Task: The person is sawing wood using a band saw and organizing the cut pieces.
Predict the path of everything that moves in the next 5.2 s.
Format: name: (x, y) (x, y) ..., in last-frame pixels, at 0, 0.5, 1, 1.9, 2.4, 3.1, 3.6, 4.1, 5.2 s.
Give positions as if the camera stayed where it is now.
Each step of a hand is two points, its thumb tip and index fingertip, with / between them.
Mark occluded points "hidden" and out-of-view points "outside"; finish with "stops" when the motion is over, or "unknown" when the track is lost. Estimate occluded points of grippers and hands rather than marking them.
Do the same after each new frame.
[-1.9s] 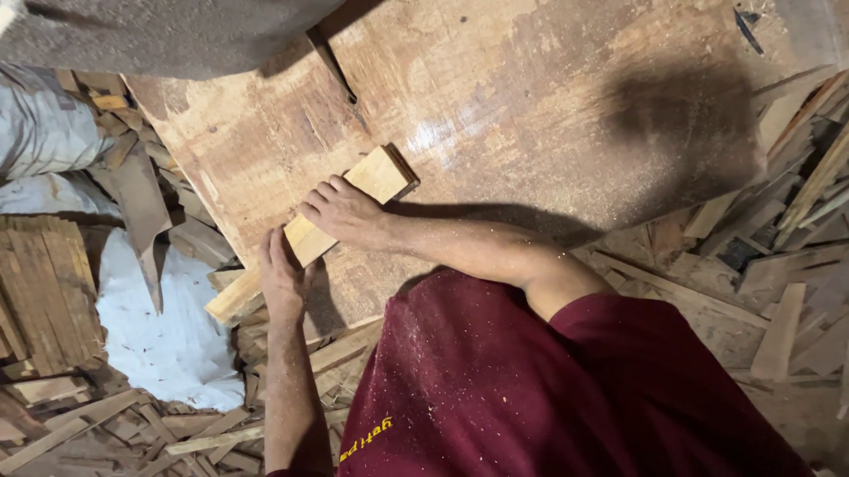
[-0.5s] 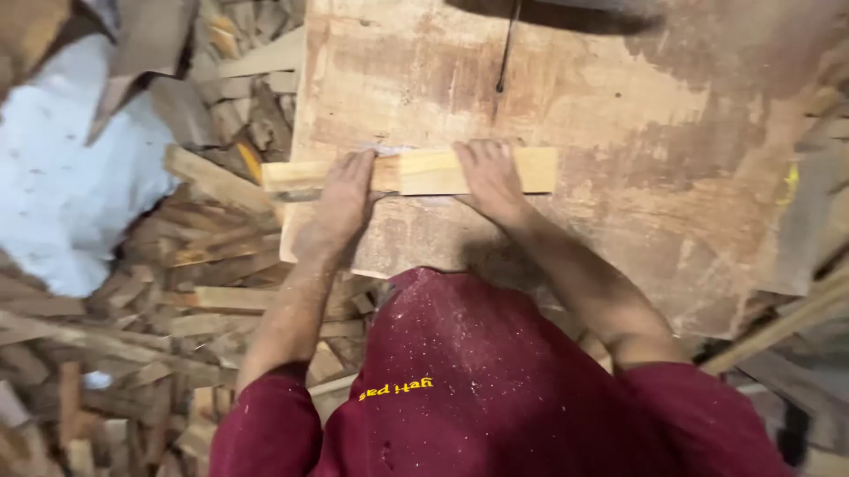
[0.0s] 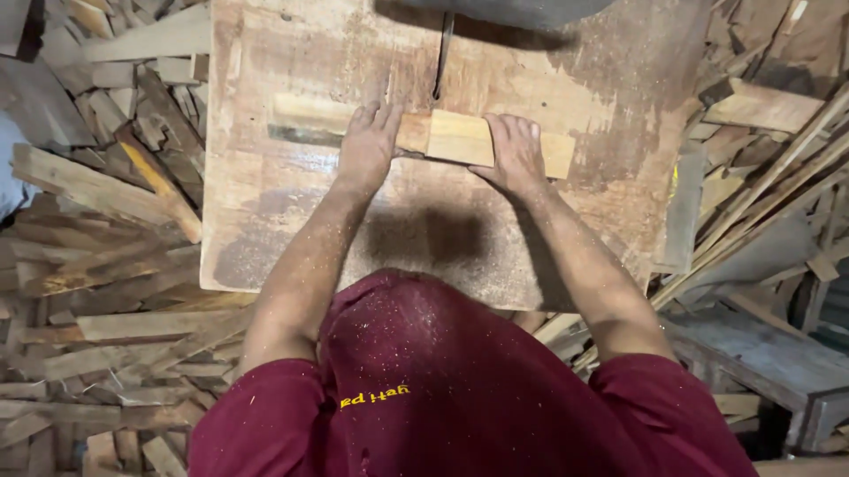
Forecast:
pale rectangular template board: (501, 144) (505, 114) (507, 107) (507, 84) (509, 73) (511, 246) stops
long bark-edged plank: (348, 123) (345, 105) (346, 97) (341, 75) (338, 62) (367, 206) (414, 151) (438, 61) hidden
left hand: (400, 152)/(396, 104) (403, 132)/(397, 82) (404, 122)/(397, 70) (407, 101)/(398, 40) (404, 87)/(394, 31) (422, 231)/(416, 184) (389, 176)/(378, 131) (409, 93)/(400, 42) unknown
right hand: (471, 168)/(486, 114) (476, 143)/(489, 83) (477, 134)/(490, 74) (477, 115)/(493, 47) (478, 104)/(503, 42) (460, 248)/(466, 194) (455, 176)/(459, 130) (472, 89)/(492, 52) outside

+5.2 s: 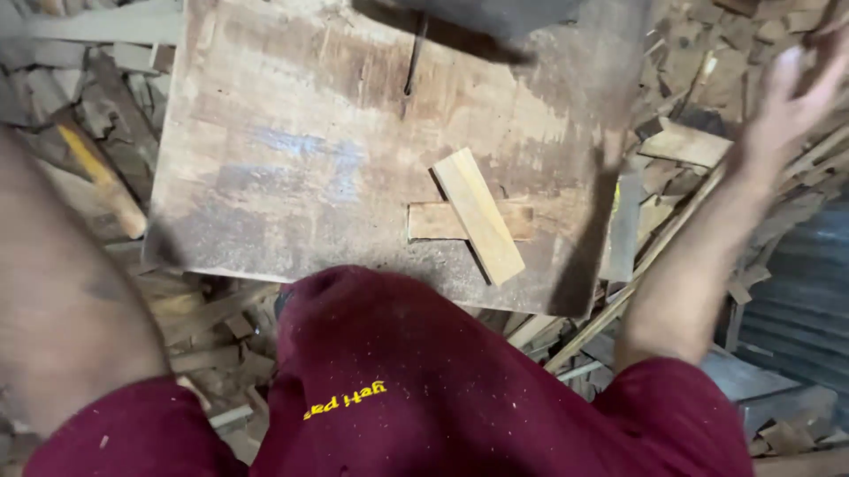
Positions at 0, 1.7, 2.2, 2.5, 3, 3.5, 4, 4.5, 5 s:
brown bark-stained wood scrap: hidden (403, 230) (439, 270) (430, 274) (377, 194) (363, 64) (365, 35) (317, 190) (208, 282)

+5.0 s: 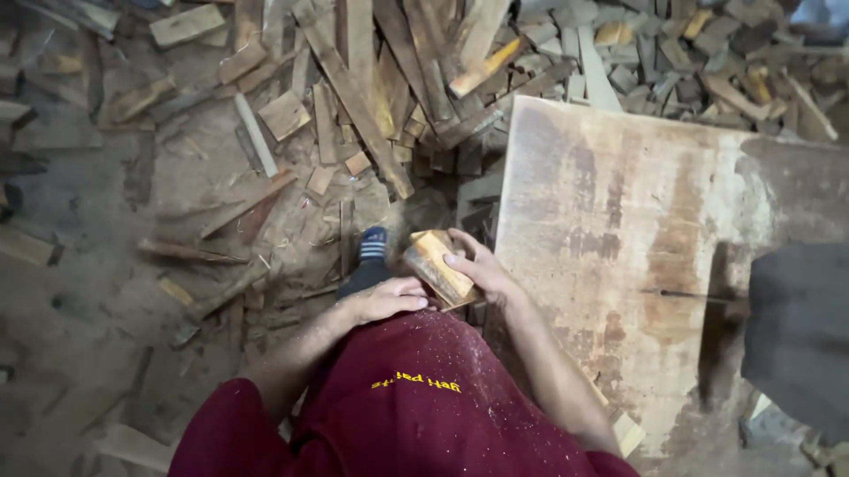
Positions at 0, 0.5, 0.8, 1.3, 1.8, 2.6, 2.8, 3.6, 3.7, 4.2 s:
short tan cut board: (596, 435) (596, 435) (587, 383) (483, 319) (471, 325) hidden hidden hidden hidden hidden
left hand: (425, 304)/(437, 289) (439, 332)/(442, 307) (435, 330)/(435, 305) (462, 334)/(464, 299) (441, 309)/(445, 301) (386, 462)/(398, 464) (398, 429)/(398, 427) (343, 322)/(344, 318) (348, 332)/(353, 332) (343, 324)/(348, 323)
right hand: (454, 256)/(458, 228) (617, 300)/(617, 272) (570, 376)/(604, 350) (483, 303)/(487, 286) (500, 348)/(499, 338) (280, 112)/(274, 105) (353, 238)/(348, 232) (497, 275)/(502, 280) (485, 265)/(491, 270) (244, 242)/(237, 258)

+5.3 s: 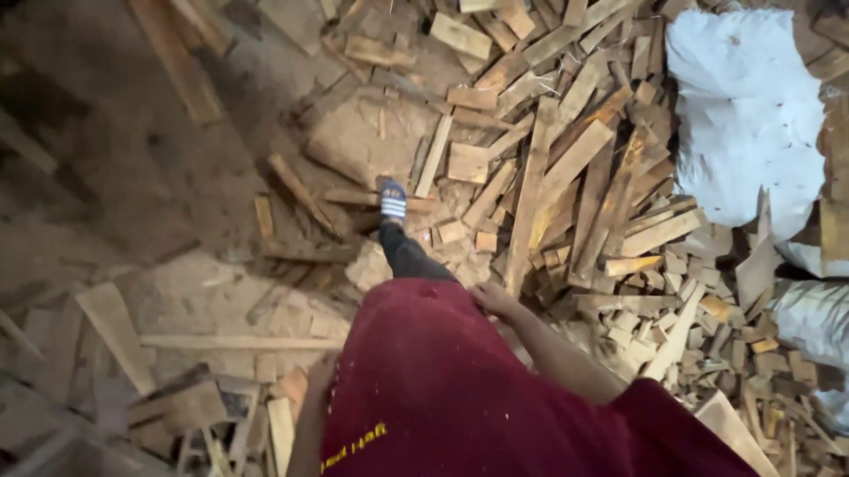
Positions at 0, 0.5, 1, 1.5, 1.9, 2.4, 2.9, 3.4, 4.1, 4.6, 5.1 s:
wide pale yellow board: (460, 36) (460, 36) (460, 36) (460, 36) (460, 36) (336, 97) (364, 151) (318, 135) (220, 155) (230, 165) (239, 153)
yellow board with dark stain: (379, 52) (379, 52) (379, 52) (379, 52) (379, 52) (379, 52) (268, 104) (303, 100) (245, 112) (248, 113) (247, 97)
left hand: (334, 344)/(337, 347) (350, 410)/(350, 401) (327, 371)/(323, 360) (236, 205)/(229, 193) (271, 136)/(260, 131) (253, 89)/(237, 69) (267, 112)/(255, 116) (298, 94)/(287, 94) (241, 110)/(233, 116) (241, 110)/(239, 120) (238, 93)/(239, 104)
right hand: (468, 288)/(469, 294) (492, 357)/(482, 350) (472, 322)/(465, 315) (414, 190)/(412, 188) (385, 79)/(389, 60) (328, 53)/(325, 26) (345, 96)/(353, 97) (320, 91)/(315, 98) (251, 89)/(261, 75) (266, 31)/(269, 22) (276, 3)/outside

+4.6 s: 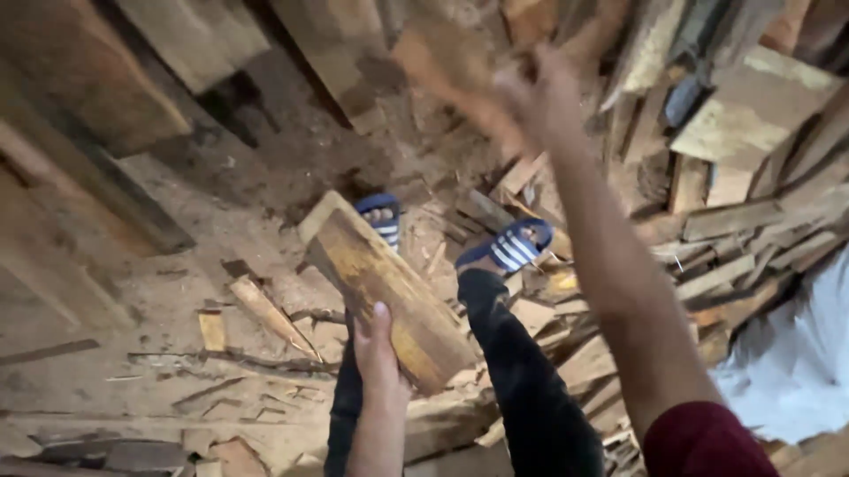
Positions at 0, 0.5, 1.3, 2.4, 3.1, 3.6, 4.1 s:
wide pale yellow board: (322, 216) (337, 184) (346, 186) (242, 197) (265, 264) (373, 195) (568, 266)
yellow board with dark stain: (391, 298) (408, 284) (426, 275) (334, 257) (260, 260) (193, 117) (442, 20)
bunch of narrow wood scraps: hidden hidden outside (272, 71) (560, 275) (392, 418) (297, 390)
left hand: (382, 307)/(369, 287) (390, 283)/(381, 260) (408, 283)/(400, 263) (331, 277)/(314, 258) (322, 351)/(296, 319) (369, 258)/(364, 208) (509, 283)/(521, 255)
right hand: (497, 80)/(515, 57) outside outside (325, 152)/(343, 97) (542, 301)/(558, 287) (356, 426)/(344, 423) (288, 386)/(281, 362)

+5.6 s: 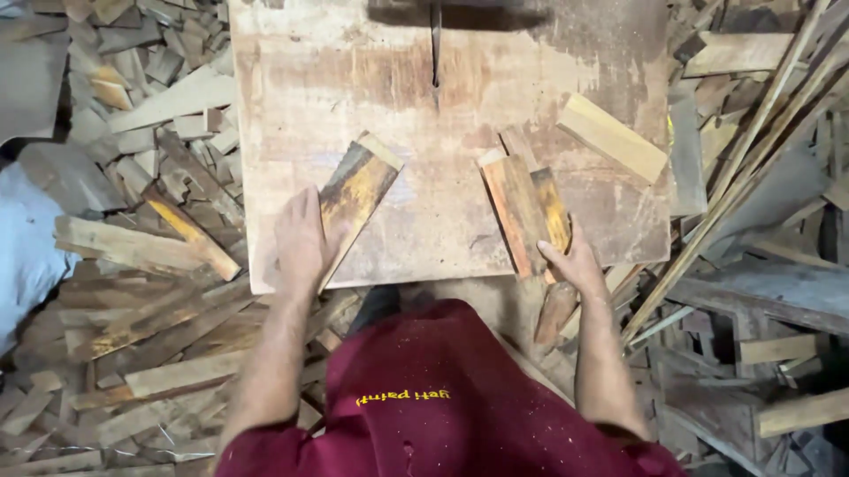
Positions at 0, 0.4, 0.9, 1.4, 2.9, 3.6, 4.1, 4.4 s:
wide pale yellow board: (379, 151) (358, 165) (390, 159) hidden hidden (424, 179) (373, 208) (406, 209)
yellow board with dark stain: (344, 209) (348, 210) (368, 195) (407, 208) (356, 211) (374, 211) (189, 231) (337, 217)
bunch of narrow wood scraps: (525, 209) (510, 224) (485, 270) (460, 290) stops
left hand: (342, 221)/(316, 184) (364, 244)/(327, 191) (374, 229)/(350, 171) (407, 248)/(394, 188) (311, 251)/(268, 220) (362, 261)/(310, 201) (269, 305)/(224, 285) (299, 275)/(258, 202)
right hand: (541, 246)/(574, 214) (526, 253)/(550, 206) (526, 299)/(519, 248) (459, 206)/(476, 182) (430, 227)/(433, 205) (455, 220)/(449, 203) (403, 265)/(407, 182) (388, 232)/(391, 178)

